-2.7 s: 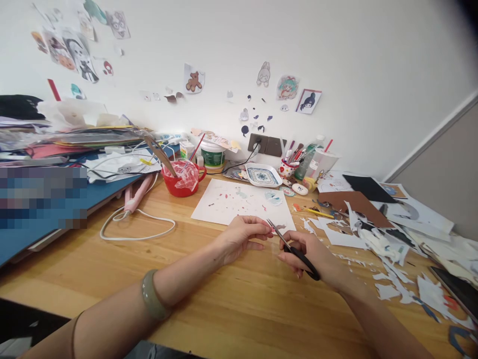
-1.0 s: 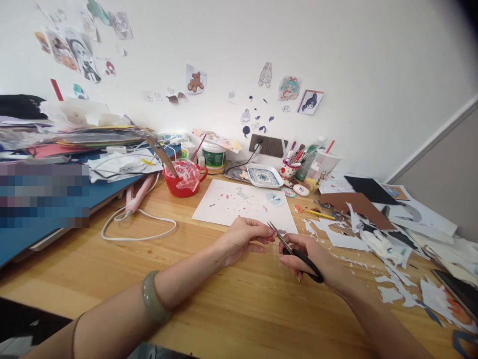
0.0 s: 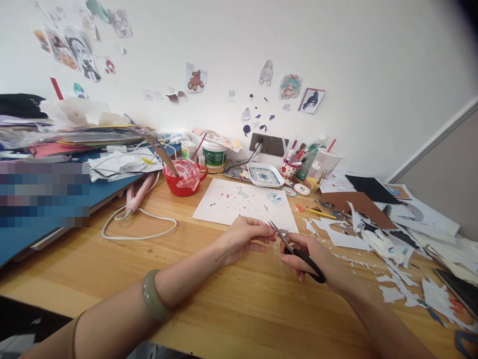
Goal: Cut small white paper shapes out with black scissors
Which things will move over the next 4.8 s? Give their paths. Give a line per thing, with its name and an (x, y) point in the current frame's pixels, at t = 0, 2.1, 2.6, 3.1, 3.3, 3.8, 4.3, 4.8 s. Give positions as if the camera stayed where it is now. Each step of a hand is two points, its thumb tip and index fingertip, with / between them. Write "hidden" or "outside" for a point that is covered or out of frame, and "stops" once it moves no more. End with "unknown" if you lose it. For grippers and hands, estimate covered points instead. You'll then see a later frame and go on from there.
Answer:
black-handled scissors: (297, 253) hidden hidden hidden (348, 278) (357, 221) (355, 223) (363, 226)
tiny pink paper cutout: (276, 233) hidden (242, 192) hidden hidden hidden hidden hidden
white paper piece with red drawing: hidden (270, 249) (270, 249) (268, 246) (282, 226) (306, 195) (306, 205) (311, 209)

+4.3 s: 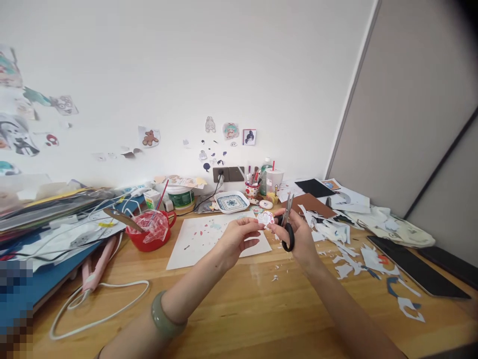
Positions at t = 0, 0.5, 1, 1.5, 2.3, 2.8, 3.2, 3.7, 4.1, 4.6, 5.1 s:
black-handled scissors: (287, 225) (292, 226) (285, 230) (289, 228) (283, 245) (283, 247) (282, 247) (286, 250) stops
white paper piece with red drawing: (265, 219) (269, 222) (266, 228) (269, 230) (262, 222) (267, 233) (269, 232) (274, 233) stops
left hand: (265, 225)/(261, 224) (267, 226)/(268, 230) (270, 232)/(269, 228) (268, 232)/(266, 231) (261, 220)/(259, 222) (269, 225)/(265, 230) (271, 224)/(267, 227) (274, 226)/(269, 229) stops
right hand: (270, 225)/(277, 216) (274, 230)/(281, 218) (269, 237)/(274, 223) (275, 232)/(279, 221) (271, 248)/(269, 242) (270, 251)/(273, 250) (268, 249)/(273, 247) (271, 250)/(274, 254) stops

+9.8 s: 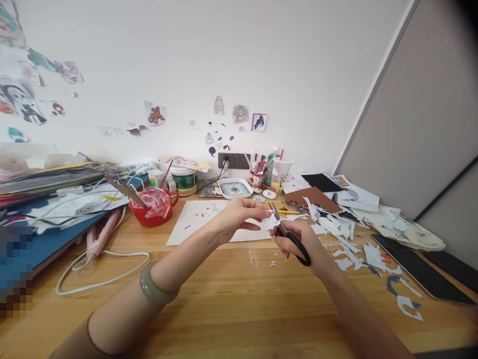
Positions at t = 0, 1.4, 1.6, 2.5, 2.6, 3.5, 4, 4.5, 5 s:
white paper piece with red drawing: (270, 221) (268, 211) (268, 211) (266, 209) (266, 209) (265, 210) (266, 211) (268, 216) (270, 219)

